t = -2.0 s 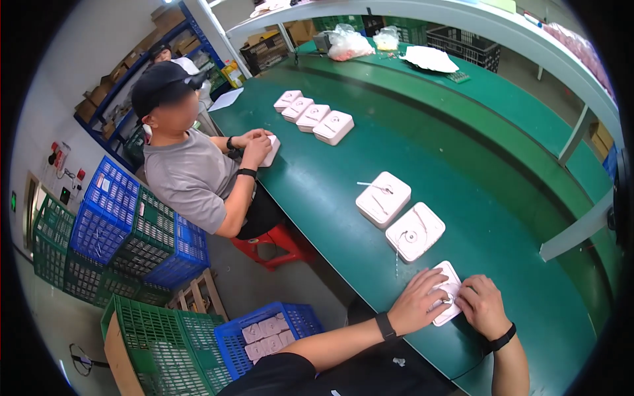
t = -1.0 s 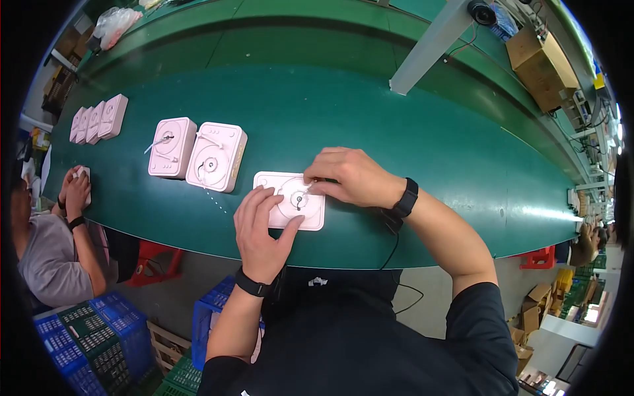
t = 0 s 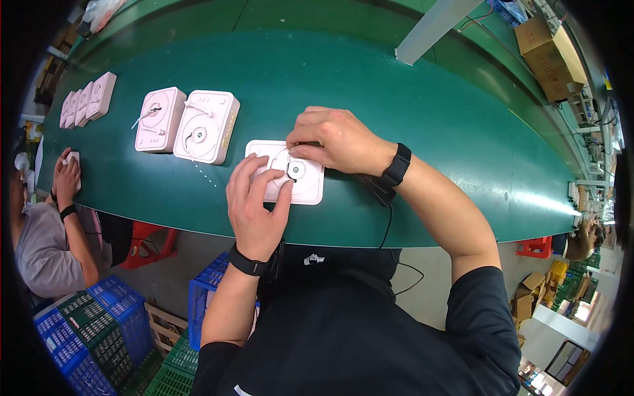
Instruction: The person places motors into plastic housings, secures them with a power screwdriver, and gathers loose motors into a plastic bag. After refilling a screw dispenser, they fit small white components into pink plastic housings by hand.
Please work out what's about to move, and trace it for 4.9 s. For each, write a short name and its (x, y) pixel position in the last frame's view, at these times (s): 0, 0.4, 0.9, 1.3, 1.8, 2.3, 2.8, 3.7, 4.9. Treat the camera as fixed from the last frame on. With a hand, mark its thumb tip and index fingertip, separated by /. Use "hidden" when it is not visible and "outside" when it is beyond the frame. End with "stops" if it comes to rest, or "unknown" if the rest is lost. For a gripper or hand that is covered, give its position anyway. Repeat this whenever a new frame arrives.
white ribbon cable: (289, 160) (287, 164) (296, 132) hidden hidden hidden hidden hidden (271, 163)
left hand: (287, 185)/(279, 175) (285, 179)/(278, 173) (288, 184)/(284, 180) (297, 184)/(292, 170) (311, 182)/(305, 171) (315, 174)/(308, 161) (310, 172)/(305, 157) (309, 173)/(307, 160) (282, 180)/(284, 169)
right hand: (297, 153)/(297, 144) (294, 158)/(294, 151) (297, 142)/(294, 128) (303, 171)/(277, 154) (317, 180)/(306, 172) (322, 176)/(318, 168) (319, 170)/(312, 166) (323, 179)/(312, 177) (315, 181)/(317, 152)

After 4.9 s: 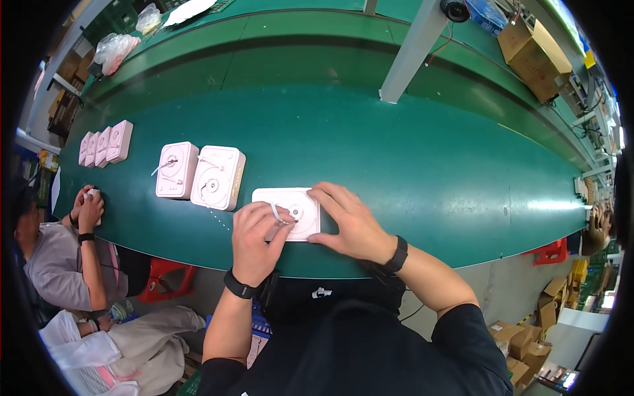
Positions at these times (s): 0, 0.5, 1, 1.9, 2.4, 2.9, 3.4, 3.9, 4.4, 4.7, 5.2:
pink plastic housing: (286, 214) (285, 211) (288, 211) (295, 216) (289, 214) (289, 215) (299, 228) (283, 227) stops
white ribbon cable: (276, 213) (269, 225) (315, 196) (288, 192) (322, 211) (316, 182) (344, 189) (348, 186) (340, 201) (335, 211) (327, 225)
left hand: (287, 226)/(287, 217) (279, 225)/(281, 218) (296, 236)/(283, 202) (303, 243)/(281, 198) (299, 239)/(278, 195) (297, 241)/(277, 199) (302, 249)/(285, 201) (286, 254)/(267, 196) unknown
right hand: (316, 226)/(316, 201) (299, 223)/(298, 218) (313, 220)/(311, 214) (317, 216)/(317, 207) (315, 215)/(317, 212) (319, 216)/(318, 210) (333, 228)/(315, 220) (326, 226)/(312, 222) (326, 231)/(314, 223) (325, 234)/(312, 226) (322, 229)/(317, 219)

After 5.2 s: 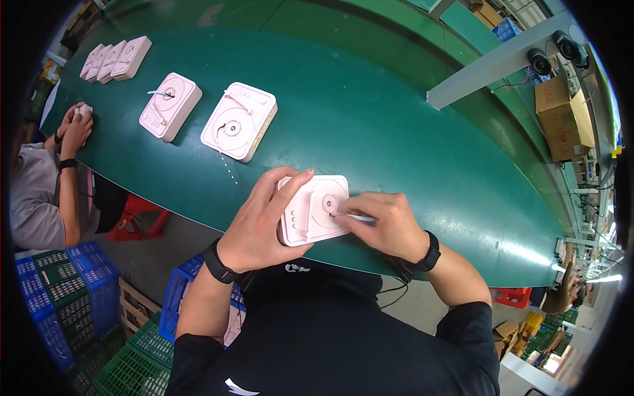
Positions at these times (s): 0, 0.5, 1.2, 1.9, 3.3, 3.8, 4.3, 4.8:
white ribbon cable: (355, 217) hidden hidden (329, 201) (325, 200) hidden hidden hidden
left hand: (306, 239)/(314, 172) (306, 237)/(315, 170) (304, 237)/(309, 170) (296, 229)/(298, 178) (313, 212)/(315, 204) (315, 211)/(315, 205) (317, 209)/(315, 205) (318, 208)/(321, 200)
right hand: (348, 219)/(346, 208) (342, 217)/(341, 210) (345, 217)/(342, 209) (342, 217)/(331, 208) (338, 202)/(337, 195) (338, 200)/(339, 195) (344, 191)/(340, 186) (337, 186)/(332, 179)

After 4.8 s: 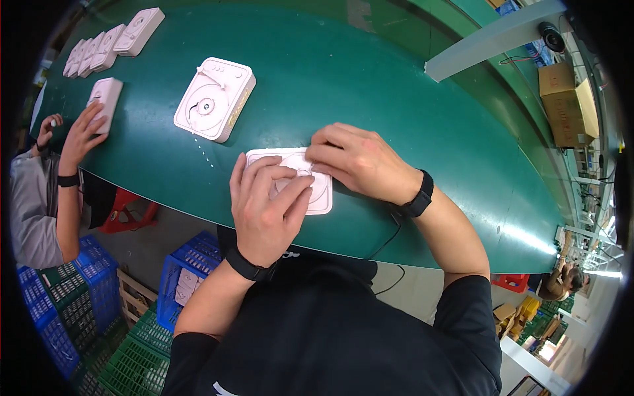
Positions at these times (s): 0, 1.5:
left hand: (301, 191)/(305, 181) (270, 221)/(291, 196)
right hand: (323, 165)/(316, 157) (328, 202)/(321, 191)

